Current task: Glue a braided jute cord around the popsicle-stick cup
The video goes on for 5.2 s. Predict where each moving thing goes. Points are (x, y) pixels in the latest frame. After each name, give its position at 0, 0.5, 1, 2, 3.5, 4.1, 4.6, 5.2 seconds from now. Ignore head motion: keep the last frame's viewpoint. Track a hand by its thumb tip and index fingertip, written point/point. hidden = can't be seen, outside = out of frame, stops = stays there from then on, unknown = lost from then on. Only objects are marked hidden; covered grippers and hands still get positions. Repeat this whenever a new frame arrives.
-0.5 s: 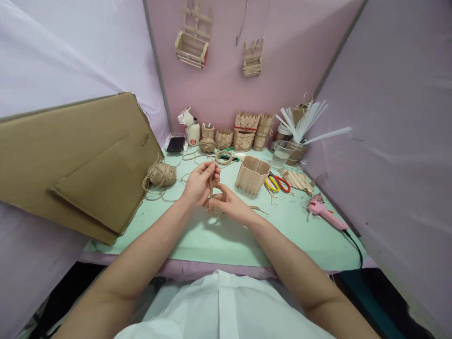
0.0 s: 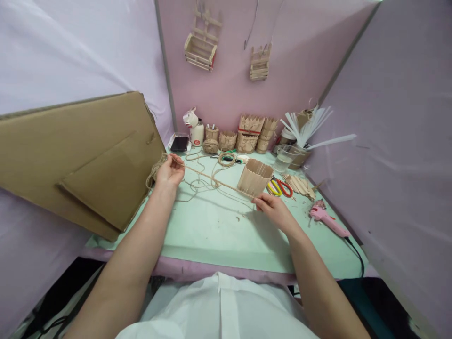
braided jute cord: (215, 180) (234, 183) (232, 200) (243, 201) (268, 197) (267, 201) (265, 200) (263, 200)
popsicle-stick cup: (255, 178) (255, 178) (255, 178) (255, 178) (252, 174) (249, 171) (255, 174) (251, 176)
left hand: (171, 155)/(171, 154) (184, 151)/(184, 153) (230, 187)/(230, 190) (226, 189)/(227, 187) (242, 166)/(240, 163) (233, 162)/(249, 169) (239, 159)/(250, 163) (244, 168)/(245, 163)
right hand: (255, 199)/(254, 207) (278, 198)/(275, 208) (241, 198)/(234, 187) (253, 207)/(252, 213) (265, 175)/(262, 175) (259, 178)/(256, 174) (258, 181)/(256, 174) (255, 183)/(254, 176)

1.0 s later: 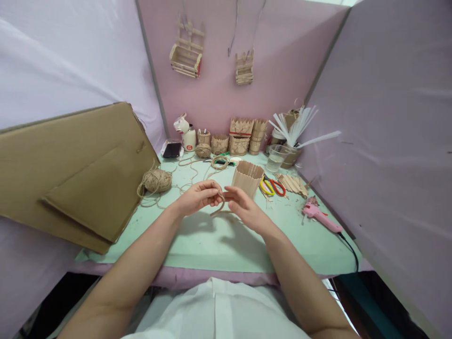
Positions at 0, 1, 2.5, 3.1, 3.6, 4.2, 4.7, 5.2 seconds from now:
braided jute cord: (222, 203) (232, 204) (259, 198) (258, 202) (256, 201) (254, 201) stops
popsicle-stick cup: (247, 179) (247, 179) (240, 176) (235, 173) (240, 176) (238, 179) (242, 173) (237, 170)
left hand: (219, 191)/(219, 193) (216, 192)/(217, 190) (233, 169)/(231, 166) (223, 165)/(240, 171) (227, 162)/(239, 165) (233, 171)/(235, 165) (236, 175)/(235, 164) (244, 179)/(234, 164)
right hand: (229, 201)/(224, 190) (242, 209)/(242, 215) (255, 176)/(253, 176) (248, 180)/(246, 175) (248, 182)/(246, 176) (245, 185)/(245, 177) (247, 181)/(250, 174) (245, 181)/(248, 174)

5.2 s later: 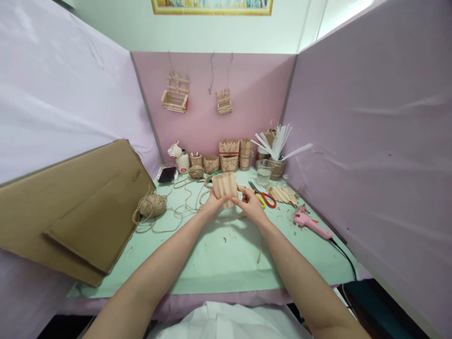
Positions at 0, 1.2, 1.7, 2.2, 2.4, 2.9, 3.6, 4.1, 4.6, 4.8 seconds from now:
braided jute cord: (242, 216) (244, 216) (251, 207) (253, 210) (252, 208) (247, 212) (244, 216) (249, 209) stops
popsicle-stick cup: (225, 188) (228, 195) (224, 195) (221, 196) (221, 194) (227, 196) (227, 192) (217, 190) stops
left hand: (231, 195)/(223, 182) (227, 195)/(220, 178) (219, 193)/(219, 184) (217, 194)/(218, 184) (222, 195)/(212, 178) (223, 196)/(220, 183) (215, 185)/(220, 181) (202, 187)/(216, 184) (205, 189)/(215, 183) (222, 197)/(208, 176)
right hand: (233, 198)/(236, 191) (230, 201)/(234, 191) (257, 183)/(250, 183) (250, 189)/(247, 192) (253, 183)/(251, 180) (249, 185)/(247, 187) (228, 199)/(237, 183) (251, 185)/(244, 187) (261, 182)/(254, 184) (257, 185)/(251, 186)

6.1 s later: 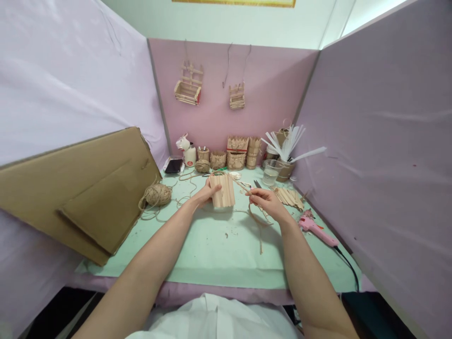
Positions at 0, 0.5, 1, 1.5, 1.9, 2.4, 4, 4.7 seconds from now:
braided jute cord: (251, 211) (253, 211) (254, 212) (236, 193) (235, 230) (235, 236) (225, 232) (227, 233)
red and yellow scissors: (259, 187) (259, 187) (259, 187) (259, 187) (263, 194) (263, 196) (236, 216) (256, 195)
left hand: (221, 185)/(215, 173) (220, 184)/(219, 176) (224, 189)/(213, 171) (215, 192)/(218, 192) (227, 196)/(231, 201) (232, 202)/(232, 204) (218, 199)/(220, 203) (218, 199)/(220, 202)
right hand: (250, 196)/(246, 196) (251, 196)/(247, 196) (253, 194)/(251, 198) (242, 201)/(236, 200) (262, 194)/(264, 196) (263, 199)/(267, 199) (237, 222)/(238, 223) (249, 193)/(254, 197)

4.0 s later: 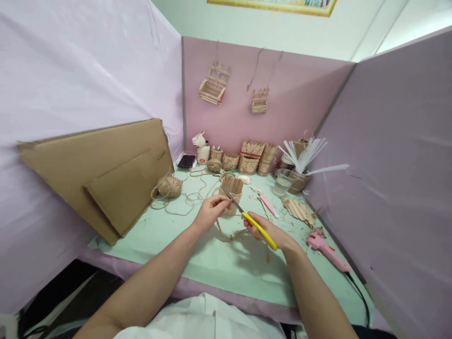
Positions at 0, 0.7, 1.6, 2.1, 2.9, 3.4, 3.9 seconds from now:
braided jute cord: (234, 234) (236, 236) (232, 241) (267, 219) (242, 202) (237, 201) (238, 198)
red and yellow scissors: (251, 220) (270, 203) (278, 212) stops
left hand: (231, 200)/(231, 204) (230, 200)/(231, 204) (236, 209)/(238, 209) (223, 199)/(217, 168) (235, 205)/(228, 174) (236, 205)/(229, 174) (237, 200)/(230, 176)
right hand: (247, 226)/(247, 227) (261, 199)/(266, 204) (225, 214)/(226, 204) (262, 185)/(261, 184) (241, 200)/(240, 202) (240, 200)/(237, 201) (243, 199)/(239, 197)

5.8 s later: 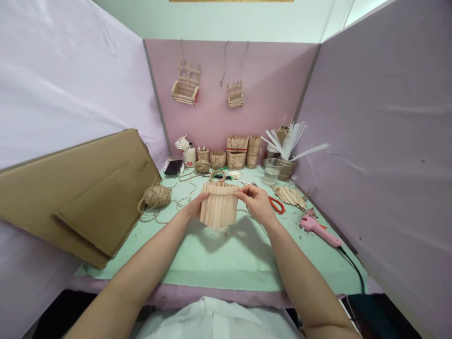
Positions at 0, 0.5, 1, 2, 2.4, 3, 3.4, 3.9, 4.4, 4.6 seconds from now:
braided jute cord: (224, 194) (221, 196) (221, 197) (219, 200) (217, 202) (219, 197) (220, 198) (222, 185) stops
popsicle-stick cup: (219, 205) (215, 208) (215, 210) (215, 210) (213, 212) (214, 206) (216, 206) (215, 194) stops
left hand: (209, 192)/(224, 184) (202, 191)/(224, 187) (202, 191)/(226, 189) (201, 194)/(224, 187) (199, 194)/(222, 188) (200, 191)/(220, 186) (205, 189)/(223, 192) (203, 181)/(223, 185) stops
right hand: (236, 193)/(240, 197) (229, 195)/(242, 203) (229, 196)/(243, 204) (228, 199)/(243, 207) (226, 202)/(241, 209) (233, 196)/(233, 187) (230, 199)/(228, 186) (225, 202)/(226, 191) (232, 197)/(231, 194) (238, 192)/(237, 191)

